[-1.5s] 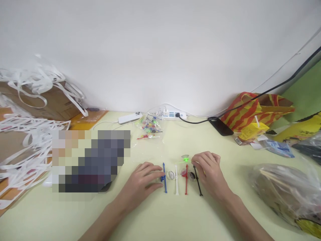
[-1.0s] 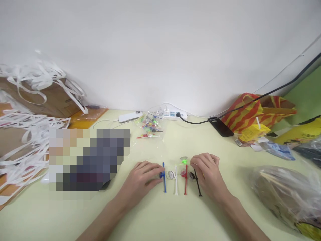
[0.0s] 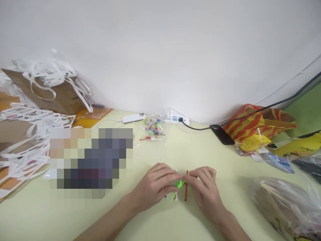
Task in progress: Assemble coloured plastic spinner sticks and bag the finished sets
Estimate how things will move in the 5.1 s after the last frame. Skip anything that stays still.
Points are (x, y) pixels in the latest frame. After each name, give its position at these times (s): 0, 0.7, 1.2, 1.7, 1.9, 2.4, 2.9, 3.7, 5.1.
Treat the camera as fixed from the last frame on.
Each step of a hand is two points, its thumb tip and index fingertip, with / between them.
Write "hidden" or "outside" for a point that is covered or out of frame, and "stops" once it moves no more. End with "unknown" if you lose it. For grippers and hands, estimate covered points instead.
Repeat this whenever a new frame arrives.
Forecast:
green suction-cup spinner base: (180, 183) (178, 180) (177, 179) (177, 179) (178, 178) (178, 174) (181, 171) (156, 166) (152, 178)
green plastic arrow stick: (177, 190) (180, 178) (179, 180) (179, 179) (180, 179) (181, 176) (191, 181) hidden (157, 186)
left hand: (178, 190)/(184, 179) (174, 186)/(178, 180) (175, 184)/(178, 180) (175, 182)/(178, 181) (175, 180)/(179, 180) (174, 176)/(178, 176) (179, 173)/(182, 174) (152, 166)/(155, 165) (148, 185)/(153, 171)
right hand: (195, 181)/(185, 182) (180, 189)/(177, 188) (184, 185)/(181, 189) (184, 185)/(187, 196) (184, 184)/(188, 194) (185, 179)/(189, 188) (188, 174)/(189, 186) (163, 169)/(166, 177) (160, 191)/(164, 196)

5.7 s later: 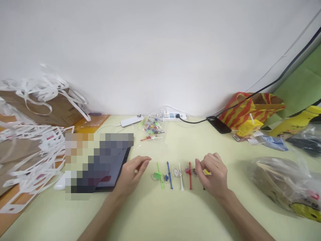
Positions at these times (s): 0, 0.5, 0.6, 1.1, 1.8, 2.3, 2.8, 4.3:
green suction-cup spinner base: (156, 176) (156, 176) (156, 176) (157, 175) (147, 158) (156, 168) (157, 172) (158, 169)
blue suction-cup spinner base: (167, 177) (167, 177) (167, 177) (167, 177) hidden hidden hidden (169, 167)
left hand: (149, 162)/(152, 162) (158, 174)/(163, 167) (158, 173)/(163, 168) (159, 179)/(160, 170) (148, 162)/(149, 155) (153, 168)/(155, 161) (156, 174)/(157, 167) (158, 172)/(158, 169)
right hand: (198, 163)/(205, 176) (191, 169)/(199, 183) (190, 170)/(197, 183) (179, 166)/(180, 172) (160, 172)/(159, 176) (161, 166)/(161, 170) (161, 169)/(163, 175) (169, 170)/(167, 168)

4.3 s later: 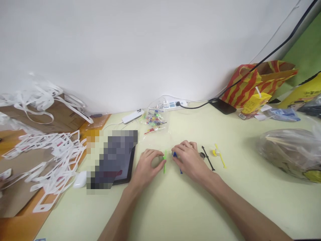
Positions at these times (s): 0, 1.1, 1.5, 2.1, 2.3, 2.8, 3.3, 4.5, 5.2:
blue suction-cup spinner base: (175, 155) (167, 158) (166, 155) (168, 157) (168, 157) (167, 156) (163, 156) (171, 162) (168, 160)
blue plastic arrow stick: (181, 170) (177, 159) (175, 156) (169, 151) (172, 152) (170, 152) (167, 151) (173, 163) (172, 165)
left hand: (164, 161)/(165, 158) (166, 162)/(167, 156) (165, 160)/(166, 154) (166, 162)/(168, 155) (167, 162)/(167, 156) (166, 161)/(166, 155) (163, 160)/(162, 154) (171, 164)/(172, 160) (173, 165)/(175, 154)
right hand: (175, 157)/(173, 156) (176, 156)/(176, 159) (179, 159)/(175, 161) (171, 154)/(172, 152) (170, 153)/(172, 154) (171, 153)/(171, 155) (175, 159)/(166, 156) (188, 153)/(187, 154) (185, 161)/(183, 162)

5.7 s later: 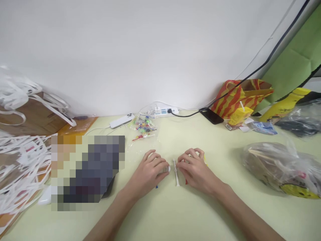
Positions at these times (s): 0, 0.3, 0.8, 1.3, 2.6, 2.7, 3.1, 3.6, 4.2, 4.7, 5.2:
white suction-cup spinner base: (167, 169) (169, 169) (167, 167) (166, 166) (170, 173) (170, 173) (170, 175) (171, 177) (164, 163) (164, 168) (163, 170)
white plastic arrow stick: (176, 173) (175, 173) (173, 166) hidden (173, 174) (174, 175) (174, 177) (173, 179) (166, 165) (165, 174) (165, 176)
left hand: (169, 171)/(171, 168) (168, 173)/(171, 169) (166, 171)/(169, 166) (165, 169)/(167, 164) (168, 177)/(170, 171) (168, 177)/(171, 171) (168, 177)/(171, 172) (167, 177)/(171, 174) (162, 167)/(165, 161) (164, 171)/(166, 167) (164, 172)/(168, 170)
right hand: (182, 168)/(179, 172) (178, 172)/(179, 174) (180, 174)/(177, 179) (180, 177)/(176, 181) (173, 176)/(177, 178) (173, 175)/(176, 179) (172, 173)/(174, 182) (172, 174)/(170, 194) (174, 178)/(183, 188) (181, 170)/(180, 166) (184, 168)/(180, 168)

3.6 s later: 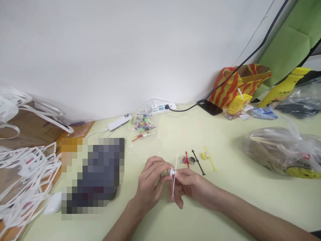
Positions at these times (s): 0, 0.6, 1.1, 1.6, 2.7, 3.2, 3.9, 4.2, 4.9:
white suction-cup spinner base: (172, 173) (165, 160) (165, 165) (165, 167) hidden hidden hidden hidden hidden
white plastic arrow stick: (175, 175) (167, 162) (167, 171) (167, 172) hidden (167, 177) stops
red suction-cup spinner base: (184, 160) (184, 160) (184, 160) (183, 162) (176, 174) (167, 162) (166, 163) (168, 162) (175, 167)
red plastic arrow stick: (187, 160) (187, 160) (187, 160) (187, 160) (187, 160) (187, 160) (185, 168) (177, 164) (179, 168)
left hand: (169, 174)/(173, 170) (163, 164)/(166, 159) (165, 168)/(168, 164) (166, 169)/(169, 166) (180, 176)/(180, 163) (169, 166)/(172, 160) (166, 166)/(171, 161) (167, 167)/(171, 160) (173, 172)/(176, 167)
right hand: (173, 170)/(173, 191) (175, 174)/(186, 183) (183, 165)/(181, 161) (185, 163)/(182, 163) (182, 172)/(173, 172) (188, 159)/(185, 158) (186, 165)/(191, 168) (184, 167)/(186, 172) (178, 164)/(179, 168)

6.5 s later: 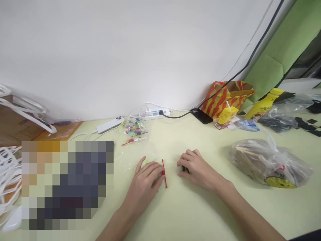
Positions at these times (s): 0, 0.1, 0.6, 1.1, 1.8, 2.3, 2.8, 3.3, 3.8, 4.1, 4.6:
black suction-cup spinner base: (184, 169) (182, 168) (173, 182) (163, 174) (165, 180) (166, 183) (166, 179) (170, 182) (169, 183) (168, 182) (165, 184)
black plastic arrow stick: hidden hidden hidden (188, 172) (183, 177) (172, 178) (171, 184) (173, 184) (172, 185) (170, 185) (168, 184)
left hand: (161, 175)/(166, 171) (162, 175)/(166, 169) (168, 183)/(177, 179) (161, 178)/(165, 176) (164, 183)/(168, 178) (167, 189)/(171, 181) (166, 185)/(169, 177) (169, 187)/(171, 179) (169, 188)/(171, 181) (168, 187)/(170, 180) (164, 184)/(169, 180)
right hand: (179, 174)/(180, 171) (179, 174)/(178, 170) (173, 190)/(173, 176) (188, 168)/(189, 171) (199, 184)/(197, 193) (176, 191)/(182, 198) (173, 200)/(179, 207) (173, 200)/(179, 207) (175, 193)/(180, 203) (172, 180)/(175, 196) (167, 177)/(167, 199)

